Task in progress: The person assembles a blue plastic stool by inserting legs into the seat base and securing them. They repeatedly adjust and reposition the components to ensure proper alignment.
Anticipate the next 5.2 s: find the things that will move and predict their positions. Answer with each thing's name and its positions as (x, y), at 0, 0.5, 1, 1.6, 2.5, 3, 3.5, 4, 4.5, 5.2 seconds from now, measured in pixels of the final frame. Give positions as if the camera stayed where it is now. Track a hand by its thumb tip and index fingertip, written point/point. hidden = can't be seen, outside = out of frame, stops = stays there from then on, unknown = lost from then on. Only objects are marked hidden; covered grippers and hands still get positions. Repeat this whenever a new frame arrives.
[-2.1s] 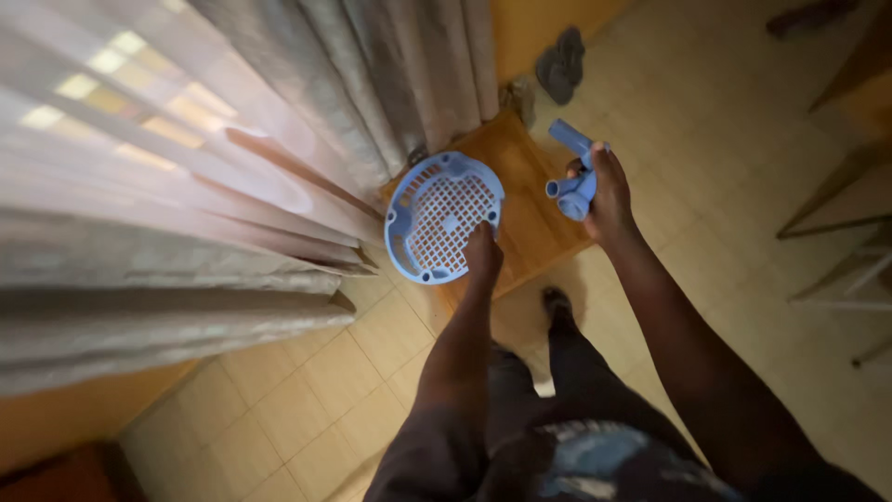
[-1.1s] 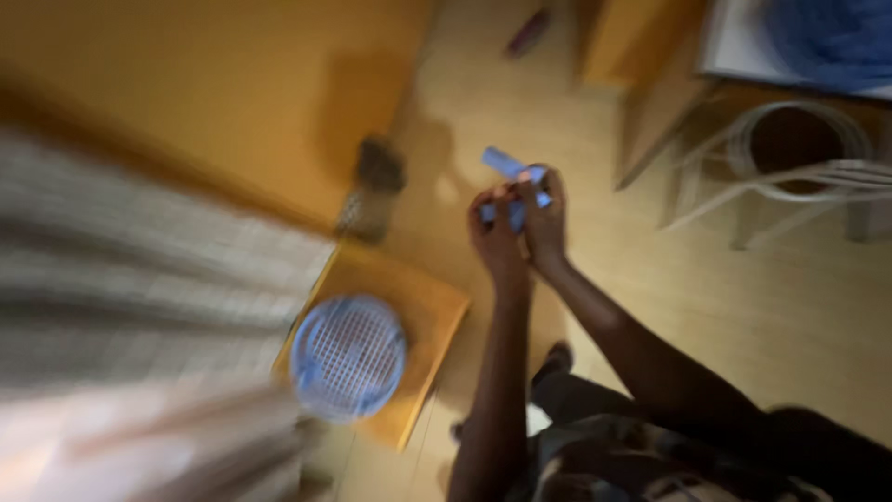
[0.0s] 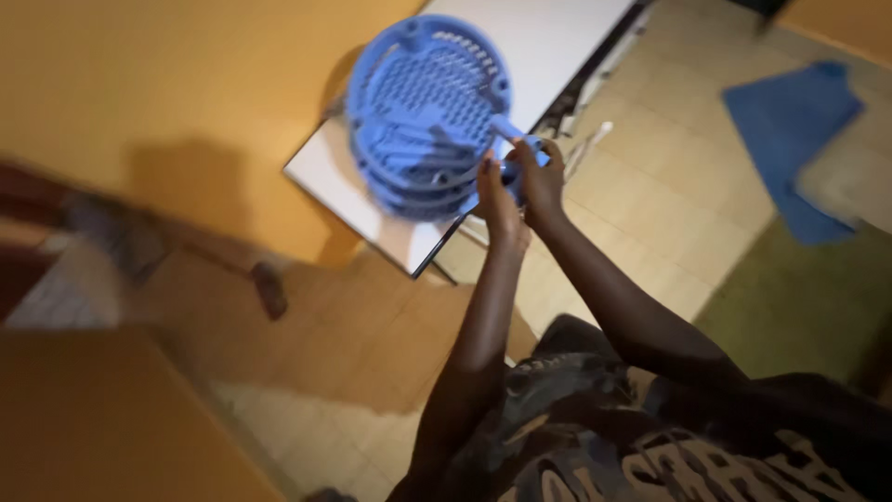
bunch of short blue plastic legs: (514, 156) (536, 89) (475, 79) (470, 77) (487, 71) (487, 71) hidden hidden hidden hidden
left hand: (493, 167)/(492, 155) (518, 135)/(513, 138) (473, 128)/(461, 127) (456, 115)/(443, 111) (496, 116)/(474, 106) (368, 193)/(378, 174) outside outside outside outside
right hand: (519, 146)/(521, 154) (532, 74)/(546, 77) (472, 101)/(478, 73) (468, 98)/(482, 60) (519, 74)/(532, 62) (440, 112)/(438, 112) (182, 492)/(202, 488) outside outside outside

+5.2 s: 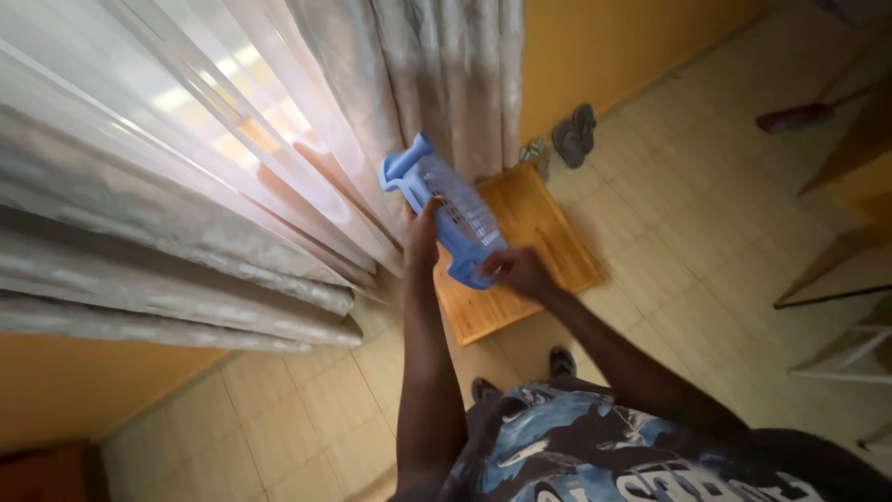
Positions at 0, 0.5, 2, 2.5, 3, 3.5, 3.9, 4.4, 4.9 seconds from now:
round blue perforated plastic seat base: (446, 212) (480, 217) (453, 235) (461, 238) (451, 251) (442, 251) (442, 249) (445, 286) (445, 286)
short blue plastic leg: hidden (474, 157) (467, 195) (465, 186) (513, 159) (514, 199) (541, 203) (627, 212) outside
left hand: (439, 200)/(430, 186) (502, 204)/(483, 205) (459, 233)/(453, 247) (455, 240)/(466, 251) (437, 235)/(447, 241) (490, 253)/(483, 257) (490, 258)/(485, 258) (609, 213)/(621, 214) outside
right hand: (488, 273)/(484, 269) (485, 109)/(486, 137) (470, 163)/(469, 188) (476, 166)/(469, 169) (515, 174)/(519, 152) (524, 210)/(521, 214) (552, 214)/(549, 217) (640, 227)/(619, 230) outside

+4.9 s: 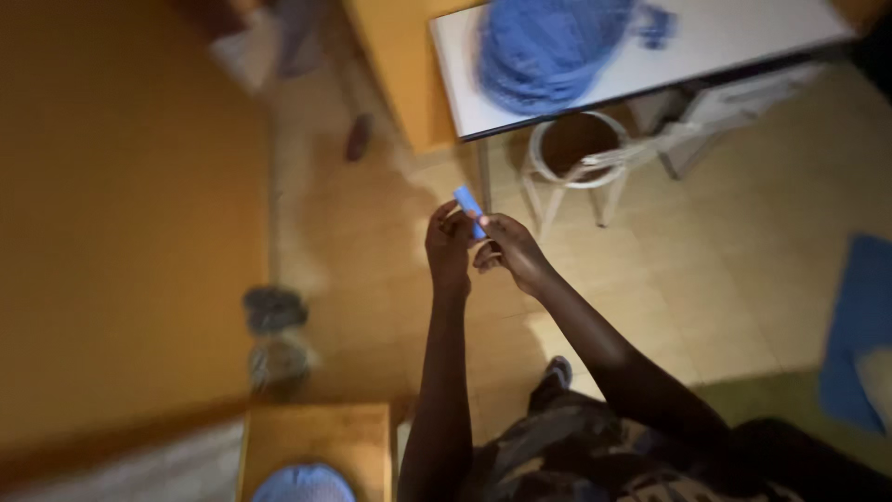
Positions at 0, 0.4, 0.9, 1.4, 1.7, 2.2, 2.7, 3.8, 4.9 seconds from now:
round blue perforated plastic seat base: (302, 487) (302, 487) (302, 487) (302, 487) (302, 487) (302, 487) (302, 487) (302, 487) (250, 482)
short blue plastic leg: (471, 211) (594, 111) (716, 17) (668, 10) (643, 14) outside stops
left hand: (466, 218)/(456, 203) (591, 120)/(577, 103) (704, 37)/(697, 18) (642, 11)/(634, 6) (642, 13)/(634, 9) (621, 19)/(647, 9) (495, 187)/(531, 143) outside outside
right hand: (483, 220)/(473, 227) (597, 135)/(597, 122) (703, 36)/(722, 6) (669, 12)/outside (648, 21)/(655, 3) (660, 13)/(647, 1) (493, 153)/(483, 137) (301, 446)/(304, 447) outside

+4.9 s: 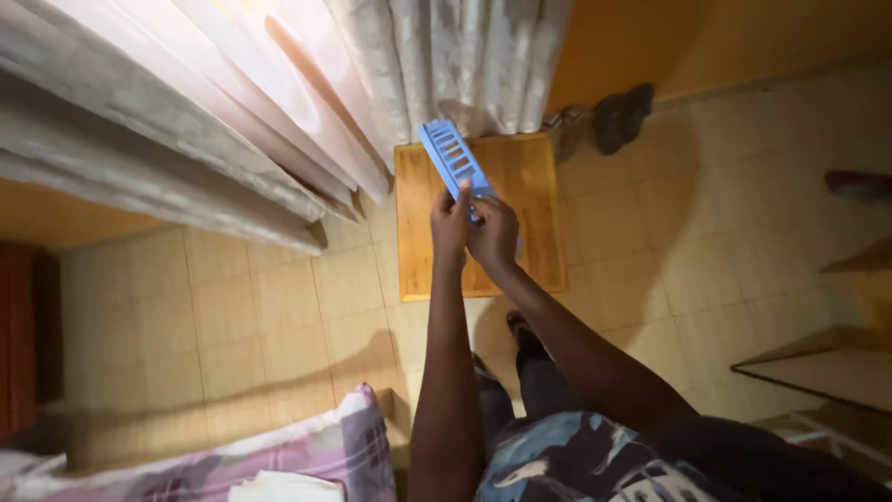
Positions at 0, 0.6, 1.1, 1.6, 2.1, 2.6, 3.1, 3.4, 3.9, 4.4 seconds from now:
round blue perforated plastic seat base: (460, 170) (617, 230) (854, 338) outside outside outside outside (751, 306) (662, 302) (603, 283)
left hand: (466, 187)/(465, 190) (615, 220)/(643, 221) outside outside outside outside outside (849, 291)/(886, 315) (721, 289)/(759, 307) (631, 302)/(674, 301)
right hand: (464, 216)/(468, 206) (624, 345)/(651, 320) outside outside outside outside outside outside (757, 391)/(788, 374) (784, 350)/(749, 348)

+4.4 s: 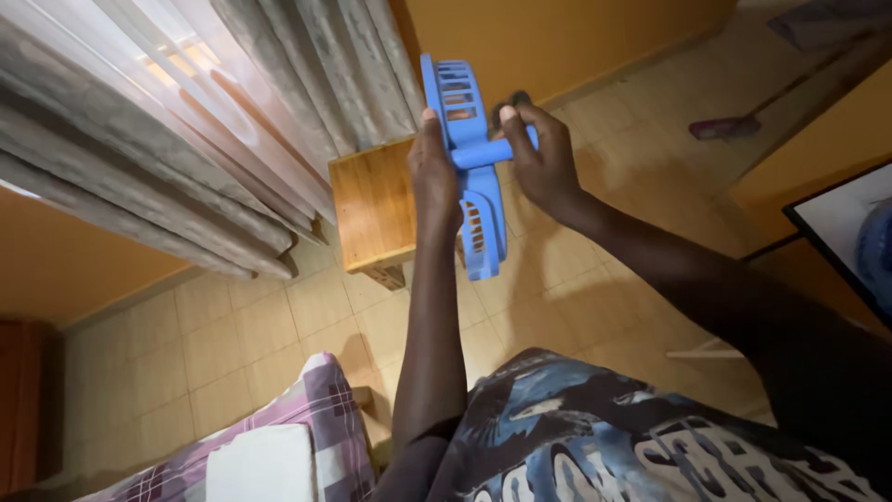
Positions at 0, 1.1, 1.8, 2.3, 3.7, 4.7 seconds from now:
round blue perforated plastic seat base: (466, 170) (485, 142) (623, 106) (871, 226) outside (863, 169)
short blue plastic leg: (498, 149) (511, 159) (621, 224) (842, 313) outside (845, 300)
left hand: (428, 117)/(467, 122) (450, 109)/(477, 134) (551, 77)/(598, 90) outside outside (828, 185)/(821, 212)
right hand: (512, 112)/(512, 133) (522, 149)/(523, 152) (651, 206)/(644, 218) outside/(867, 313) outside outside

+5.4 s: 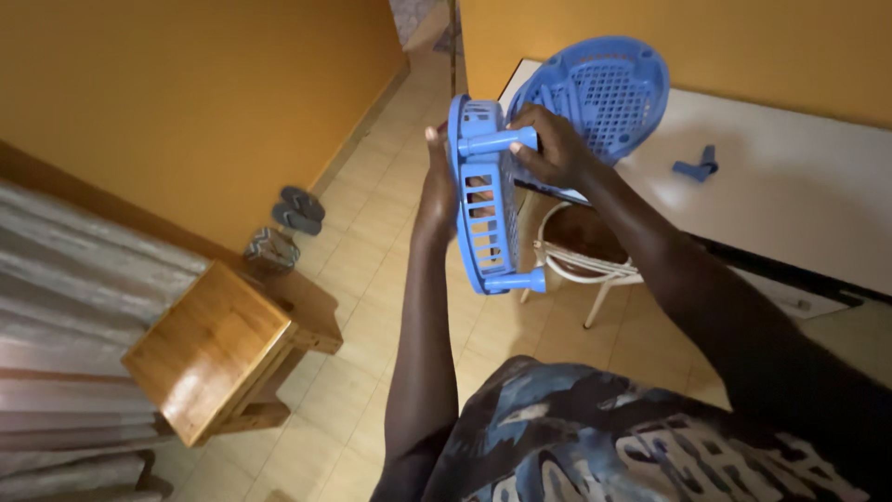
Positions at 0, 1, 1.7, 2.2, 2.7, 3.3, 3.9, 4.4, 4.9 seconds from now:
round blue perforated plastic seat base: (484, 192) (466, 198) (461, 195) (474, 203) (458, 161) (539, 132) (606, 85) (604, 69) (593, 84)
short blue plastic leg: (516, 282) (492, 282) (497, 280) (505, 292) hidden hidden (649, 136) (636, 109) (632, 125)
short blue plastic leg: (502, 141) (480, 162) (475, 161) (476, 175) (483, 202) (578, 214) (630, 173) (626, 158) (614, 175)
short blue plastic leg: (687, 170) (687, 170) (687, 170) (687, 170) (687, 170) (687, 170) (687, 170) (682, 46) outside
left hand: (427, 135)/(480, 154) (439, 146)/(462, 165) (428, 149)/(457, 168) (432, 158)/(460, 173) (405, 162)/(445, 158) (514, 67)/(541, 79) (583, 39)/(606, 53) (583, 42)/(611, 57) (564, 55)/(592, 70)
right hand: (513, 147)/(515, 129) (496, 137)/(498, 155) (496, 143)/(497, 149) (494, 155)/(497, 160) (507, 178)/(507, 187) (605, 203)/(599, 196) (681, 135)/(682, 124) (672, 143)/(670, 127) (646, 124)/(654, 111)

